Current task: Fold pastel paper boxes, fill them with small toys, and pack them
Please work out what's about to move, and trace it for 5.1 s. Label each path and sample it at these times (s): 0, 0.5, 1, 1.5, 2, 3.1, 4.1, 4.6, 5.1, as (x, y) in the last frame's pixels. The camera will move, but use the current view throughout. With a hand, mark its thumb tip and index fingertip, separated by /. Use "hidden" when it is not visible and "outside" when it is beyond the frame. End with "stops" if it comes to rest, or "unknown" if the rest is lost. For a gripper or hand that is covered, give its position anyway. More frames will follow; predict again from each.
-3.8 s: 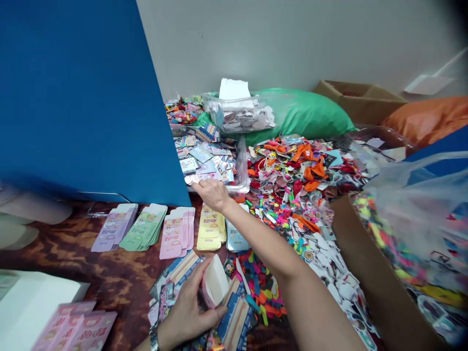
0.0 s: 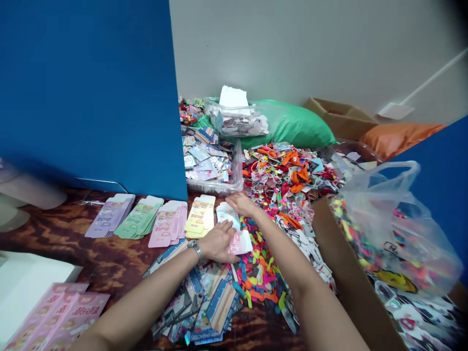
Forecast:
pink paper box: (240, 243) (239, 243) (239, 244) (239, 244) (239, 245) (246, 252) (200, 282) (170, 343) outside
left hand: (238, 263)/(237, 234) (238, 264)/(237, 234) (237, 264)/(236, 234) (238, 264)/(235, 234) (236, 264)/(235, 234) (239, 272)/(245, 236) (208, 304)/(208, 254) outside/(173, 289) outside
right hand: (226, 201)/(224, 201) (254, 198)/(253, 196) (261, 197)/(256, 195) (259, 191)/(259, 187) (274, 197)/(271, 197) (251, 204)/(253, 200) (214, 284)/(211, 263) outside/(167, 308) outside/(183, 322)

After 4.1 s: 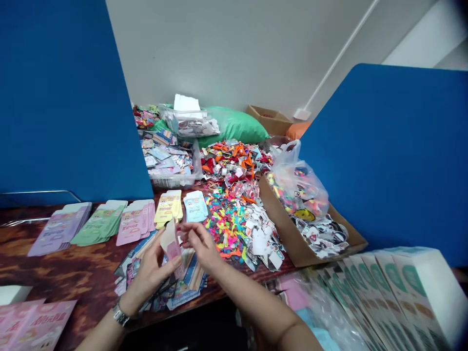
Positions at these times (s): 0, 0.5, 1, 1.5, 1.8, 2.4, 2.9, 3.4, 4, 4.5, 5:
pink paper box: (172, 244) (151, 282) (161, 292) (155, 300) (140, 309) (135, 278) (156, 269) (173, 265) (190, 262) (191, 260) (196, 251)
blue and tan striped packet: (195, 274) (195, 274) (195, 274) (195, 274) (195, 274) (195, 267) (200, 241) (184, 257) (194, 258) (195, 256) (198, 246)
small white toy packet: hidden hidden hidden hidden hidden hidden hidden hidden (258, 240) (239, 233) (230, 231)
left hand: (179, 252)/(177, 226) (157, 297)/(148, 253) outside (108, 342)/(109, 331) outside/(100, 339) (148, 291)/(135, 266) (162, 281)/(146, 259) (178, 274)/(170, 249) (194, 273)/(186, 244) (195, 273)/(188, 244) (199, 263)/(191, 237)
right hand: (183, 238)/(180, 230) outside/(145, 261) (151, 340)/(161, 272) outside/(152, 289) outside/(143, 277) (193, 278)/(198, 255) (212, 237)/(212, 234) (201, 260)/(189, 251) (256, 249)/(257, 237) (243, 232)/(243, 235) (229, 231)/(233, 235)

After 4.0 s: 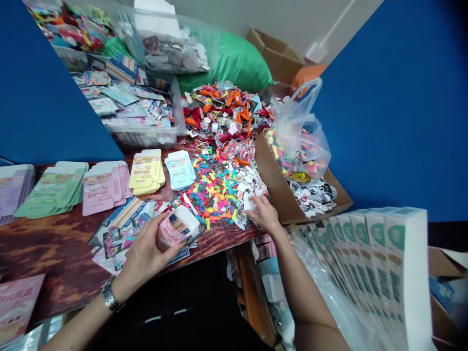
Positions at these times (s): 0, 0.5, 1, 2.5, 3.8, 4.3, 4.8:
pink paper box: (175, 230) (176, 228) (181, 218) (132, 207) (149, 216) stops
blue and tan striped packet: (180, 225) (180, 223) (183, 213) (130, 199) hidden hidden hidden
small white toy packet: (249, 202) (231, 197) (221, 195) hidden hidden hidden hidden
red toy in clear wrapper: hidden hidden hidden (178, 204) (156, 210) (158, 214) hidden
left hand: (181, 240)/(169, 212) (182, 240)/(171, 212) (185, 230)/(175, 205) (147, 218)/(116, 191) (159, 225)/(139, 200) (157, 226)/(139, 201) (154, 228)/(141, 203)
right hand: (247, 211)/(248, 199) (235, 197)/(235, 199) (220, 195)/(224, 199) (180, 208)/(179, 195) (168, 213)/(161, 205) (171, 208)/(168, 211) (175, 214)/(163, 211)

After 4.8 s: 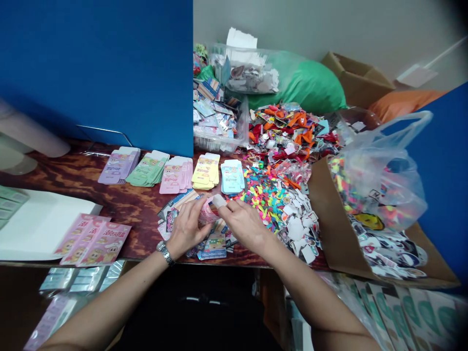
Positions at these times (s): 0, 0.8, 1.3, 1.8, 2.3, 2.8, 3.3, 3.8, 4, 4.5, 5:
red toy in clear wrapper: hidden hidden (223, 215) (218, 214) (216, 223) (221, 219) (225, 216) (214, 213) hidden hidden hidden
left hand: (209, 221)/(208, 197) (211, 223)/(214, 200) (210, 222)/(211, 197) (208, 221)/(207, 197) (206, 226)/(209, 207) (207, 223)/(219, 206) (201, 220)/(201, 196) (209, 225)/(206, 200) (211, 226)/(208, 200) (214, 225)/(209, 198) (215, 229)/(205, 196)
right hand: (227, 215)/(218, 209) (227, 218)/(221, 216) (235, 215)/(230, 214) (230, 219)/(224, 213) (229, 228)/(224, 225) (227, 221)/(223, 221) (248, 221)/(234, 215) (225, 219)/(222, 219) (220, 220)/(217, 220) (230, 216)/(222, 213) (221, 220)/(212, 213)

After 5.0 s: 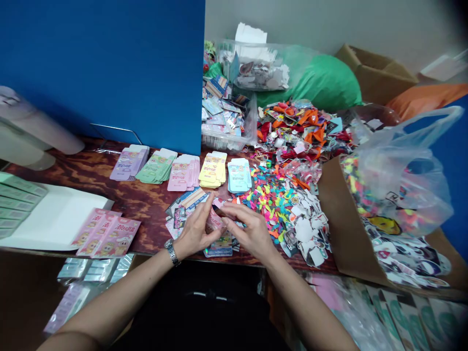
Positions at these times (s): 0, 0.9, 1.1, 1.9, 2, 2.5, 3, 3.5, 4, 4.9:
pink paper box: (216, 216) (211, 216) (206, 218) (131, 228) (129, 226) (131, 236) stops
pink paper box: hidden hidden hidden (180, 177) (179, 177) (183, 187) (199, 195) (195, 203) (197, 207) (188, 214)
left hand: (221, 227)/(212, 194) (213, 230)/(201, 194) (211, 231)/(198, 197) (148, 231)/(139, 209) (149, 230)/(137, 207) (198, 194)/(173, 170) (201, 209)/(197, 187) (202, 212)/(189, 181) (202, 213)/(191, 183) (202, 225)/(181, 189)
right hand: (228, 218)/(219, 211) (221, 223)/(220, 201) (214, 230)/(214, 206) (182, 187)/(178, 161) (182, 182)/(178, 159) (191, 186)/(184, 178) (209, 198)/(204, 186) (202, 201)/(195, 198) (202, 217)/(196, 198) (205, 203)/(204, 199)

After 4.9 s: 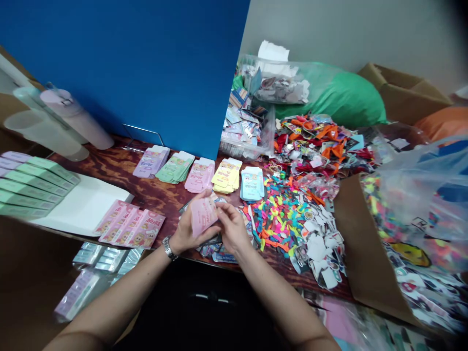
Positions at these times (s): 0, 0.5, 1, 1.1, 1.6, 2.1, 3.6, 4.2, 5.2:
pink paper box: (204, 215) (181, 207) (191, 213) (192, 212) (193, 214) (208, 213) (234, 215) (231, 212) (234, 209)
blue and tan striped packet: hidden (205, 202) (205, 201) (206, 201) (206, 204) (227, 206) (239, 212) (232, 209) (234, 205)
left hand: (217, 227)/(202, 191) (197, 219)/(188, 192) (203, 226)/(195, 200) (204, 228)/(197, 202) (205, 230)/(195, 200) (220, 223)/(208, 204) (229, 223)/(233, 200) (228, 221)/(229, 196) (235, 220)/(230, 197)
right hand: (221, 207)/(219, 203) (203, 225)/(211, 213) (207, 211)/(209, 206) (206, 210)/(210, 204) (215, 197)/(214, 193) (242, 208)/(235, 200) (247, 224)/(241, 220) (252, 197)/(248, 189) (292, 172)/(290, 174)

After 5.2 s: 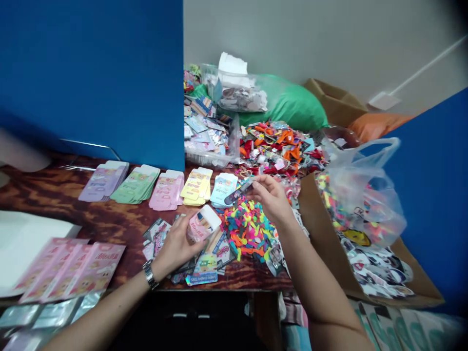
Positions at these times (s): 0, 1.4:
pink paper box: (203, 225) (193, 243)
left hand: (205, 237)/(198, 213) (199, 258)/(201, 229)
right hand: (252, 182)/(252, 183) (205, 251)/(194, 249)

